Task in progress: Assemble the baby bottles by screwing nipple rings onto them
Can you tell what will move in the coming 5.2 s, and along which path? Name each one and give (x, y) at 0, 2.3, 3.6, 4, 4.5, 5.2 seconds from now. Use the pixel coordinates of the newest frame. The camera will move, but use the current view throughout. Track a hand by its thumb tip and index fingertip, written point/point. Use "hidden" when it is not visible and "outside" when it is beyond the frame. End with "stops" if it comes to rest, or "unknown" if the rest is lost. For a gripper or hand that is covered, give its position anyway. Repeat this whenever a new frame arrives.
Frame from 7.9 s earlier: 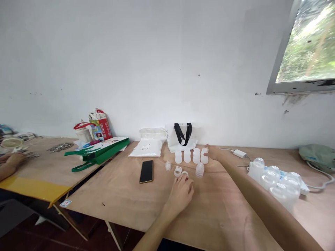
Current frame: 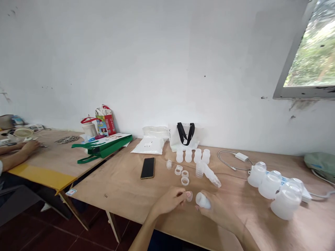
frosted baby bottle: (204, 202) (209, 202) (209, 202) (208, 202) (207, 195) (213, 188)
clear silicone nipple: (188, 196) (168, 159) hidden (168, 160) stops
white screw ring: (199, 199) (203, 200) (203, 200) (203, 200) (201, 190) (196, 180)
left hand: (191, 193)/(183, 204) (170, 159)/(169, 159) unknown
right hand: (199, 207)/(203, 207) (203, 208)/(207, 208) (204, 208)/(207, 208) (203, 206)/(207, 206) (204, 201)/(203, 197) (218, 192)/(208, 184)

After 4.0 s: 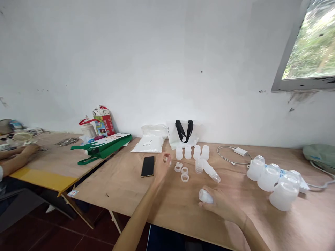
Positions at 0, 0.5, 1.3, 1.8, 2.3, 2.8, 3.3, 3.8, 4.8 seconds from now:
frosted baby bottle: (206, 197) (204, 191) (210, 184) (222, 158) (214, 155) stops
frosted baby bottle: (209, 169) (209, 169) (209, 169) (209, 169) (209, 169) (208, 168) (219, 198) (199, 194) (204, 195)
clear dome bottle cap: (217, 178) (217, 178) (217, 178) (217, 178) (217, 178) (215, 175) (212, 180) (186, 183) (180, 181)
white screw ring: (202, 195) (200, 185) (194, 177) (178, 168) (175, 175) stops
left hand: (172, 158)/(173, 157) (206, 188)/(202, 190) (197, 172)/(195, 180) (178, 174)/(183, 166) (185, 190)/(186, 179) (192, 193)/(192, 186) (201, 199)/(196, 178) (202, 196)/(195, 183) (188, 183)/(183, 178)
right hand: (203, 201)/(206, 201) (204, 196)/(202, 192) (217, 187)/(207, 179) (218, 159)/(221, 156) (212, 157)/(213, 152) (216, 178)/(214, 172) (214, 185)/(216, 172) (199, 192)/(194, 186) (197, 197)/(195, 190)

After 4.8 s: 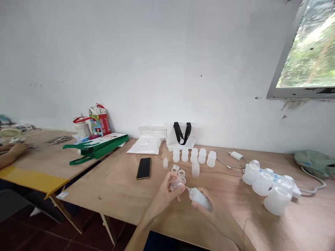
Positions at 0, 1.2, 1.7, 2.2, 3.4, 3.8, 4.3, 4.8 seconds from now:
frosted baby bottle: (201, 199) (201, 212) (199, 205) (218, 187) (224, 184) (208, 203) (201, 203) hidden
clear dome bottle cap: (177, 184) (185, 204) (184, 197) hidden (205, 162) stops
clear silicone nipple: (188, 190) hidden hidden (206, 176) (213, 173) (196, 192) (189, 196) (188, 195)
white screw ring: (193, 194) hidden hidden (211, 181) (217, 178) (200, 196) (194, 199) hidden
stack of clear caps: (196, 169) (196, 169) (196, 169) (196, 169) (205, 166) stops
left hand: (185, 187)/(180, 181) (196, 213)/(191, 205) (197, 199)/(191, 197) unknown
right hand: (194, 201)/(192, 194) (192, 223)/(197, 209) unknown

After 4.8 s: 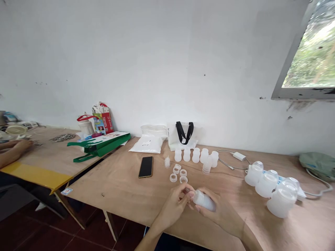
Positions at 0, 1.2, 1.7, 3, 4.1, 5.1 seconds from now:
frosted baby bottle: hidden (203, 195) (206, 194) (206, 195) (203, 191) (207, 183)
clear silicone nipple: (191, 195) (168, 155) (168, 157) stops
white screw ring: hidden (197, 191) (200, 190) (200, 191) (198, 185) (180, 171)
left hand: (196, 191)/(195, 197) (171, 153)/(169, 153) (168, 155)/(169, 154) (168, 159)/(168, 157) (203, 179)/(198, 183) (182, 175)/(183, 170)

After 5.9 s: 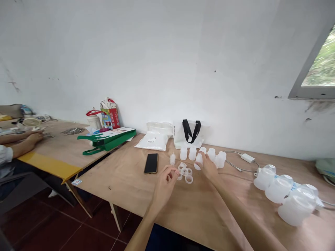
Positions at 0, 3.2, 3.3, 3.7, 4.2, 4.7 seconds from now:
frosted baby bottle: (296, 207) (205, 204) (204, 205) (199, 202) (223, 198) (242, 196)
clear dome bottle cap: (305, 193) (196, 194) (194, 194) (191, 190) (178, 168) (215, 152)
left hand: (178, 170)/(179, 175) (205, 198)/(202, 198) (205, 196)/(197, 199) (196, 183)/(184, 193) (180, 166)/(178, 161) (220, 154)/(218, 149)

